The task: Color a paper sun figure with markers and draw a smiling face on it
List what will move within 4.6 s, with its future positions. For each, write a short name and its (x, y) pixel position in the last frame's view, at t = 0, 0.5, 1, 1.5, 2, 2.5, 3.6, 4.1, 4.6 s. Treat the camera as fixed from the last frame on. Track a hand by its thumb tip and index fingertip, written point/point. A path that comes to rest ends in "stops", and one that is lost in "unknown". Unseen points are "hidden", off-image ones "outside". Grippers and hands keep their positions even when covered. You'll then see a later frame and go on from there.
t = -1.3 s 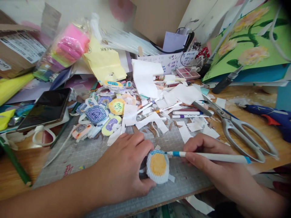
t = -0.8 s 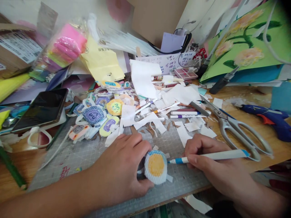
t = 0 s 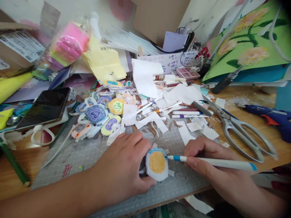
paper sun figure with yellow center and blue rim: (157, 163) (157, 163) (157, 163) (157, 164) (156, 164) (157, 164) (155, 160) (158, 165) (157, 157)
white marker with blue tip and ends: (212, 162) (213, 168) (215, 170) (217, 171) (214, 163) (210, 157) (210, 156) (214, 153) (218, 151)
left hand: (149, 178)/(150, 156) (149, 178)/(149, 156) (150, 179)/(149, 155) (150, 179)/(148, 156) (149, 177)/(149, 156) (150, 179)/(149, 156) (161, 183)/(143, 150) (165, 201)/(145, 160) (158, 189)/(151, 143)
right hand: (186, 156)/(191, 163) (187, 161)/(191, 170) (191, 166)/(194, 176) (190, 161)/(193, 170) (189, 156)/(192, 165) (186, 150)/(189, 157) (193, 150)/(188, 148) unknown

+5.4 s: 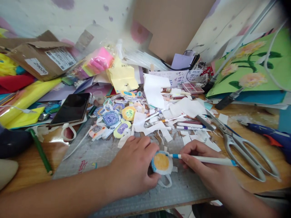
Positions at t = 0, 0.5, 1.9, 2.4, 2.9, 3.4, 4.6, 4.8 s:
white marker with blue tip and ends: (203, 159) (204, 158) (208, 162) (209, 161) (207, 159) (208, 159) (204, 156) (202, 155)
right hand: (182, 153)/(186, 161) (183, 153)/(187, 160) (186, 156)/(191, 166) (187, 155)/(191, 164) (186, 153)/(192, 160) (186, 154)/(192, 161) (183, 152)/(189, 158) (182, 150)/(187, 155)

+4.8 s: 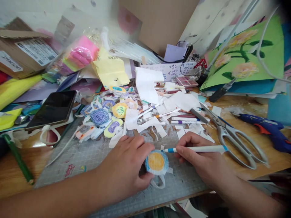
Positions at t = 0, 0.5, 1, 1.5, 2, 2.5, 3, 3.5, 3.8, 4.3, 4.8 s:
paper sun figure with yellow center and blue rim: (156, 162) (156, 163) (157, 162) (155, 162) (155, 162) (155, 162) (155, 162) (156, 167) (156, 170) stops
white marker with blue tip and ends: (196, 149) (200, 149) (204, 154) (207, 166) (206, 175) (206, 171) (206, 171) (210, 163) (212, 166) (207, 171) (207, 176)
left hand: (148, 173)/(153, 154) (149, 173)/(153, 154) (148, 173)/(152, 155) (150, 173)/(150, 156) (149, 173)/(150, 154) (150, 174)/(150, 155) (151, 174)/(150, 155) (159, 198)/(143, 163) (147, 193)/(162, 151) (149, 184)/(156, 156) (150, 187)/(155, 157)
right hand: (176, 145)/(181, 151) (177, 145)/(183, 152) (181, 150)/(188, 158) (184, 160)/(189, 170) (181, 165)/(185, 175) (180, 163)/(184, 171) (180, 165)/(183, 175) (188, 156)/(191, 163) (186, 160)/(191, 169) (181, 163)/(183, 168) (180, 165)/(183, 173)

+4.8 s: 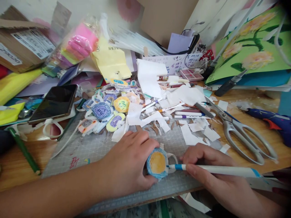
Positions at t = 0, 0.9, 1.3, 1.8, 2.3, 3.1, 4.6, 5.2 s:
white marker with blue tip and ends: (213, 170) (211, 172) (213, 172) (214, 166) (214, 168) (215, 167) (209, 158) (210, 157)
right hand: (184, 158)/(186, 167) (182, 163)/(186, 173) (186, 163)/(191, 173) (186, 160)/(190, 170) (188, 162)/(191, 172) (186, 158)/(189, 166) (184, 152)/(189, 161) (185, 150)/(190, 161)

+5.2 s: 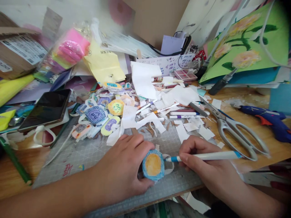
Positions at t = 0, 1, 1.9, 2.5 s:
white marker with blue tip and ends: (203, 157) (205, 166) (205, 160) (196, 147)
right hand: (179, 151)/(184, 161) (181, 160)/(186, 169) (181, 154)/(185, 163) (173, 145)/(179, 154)

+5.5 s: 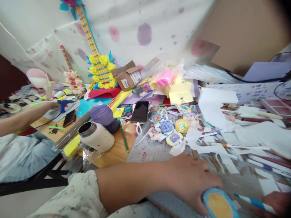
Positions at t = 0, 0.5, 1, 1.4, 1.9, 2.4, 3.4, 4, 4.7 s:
paper sun figure with yellow center and blue rim: (220, 205) (214, 200) (216, 201) (216, 200) (216, 200) (215, 199) (215, 192) stops
left hand: outside/(219, 191) (208, 209)/(224, 182) (205, 210)/(220, 188) (205, 208)/(220, 189) (204, 208)/(217, 188) (206, 210)/(216, 186) (205, 199)/(217, 181) (207, 200)/(214, 179) (208, 204)/(210, 177)

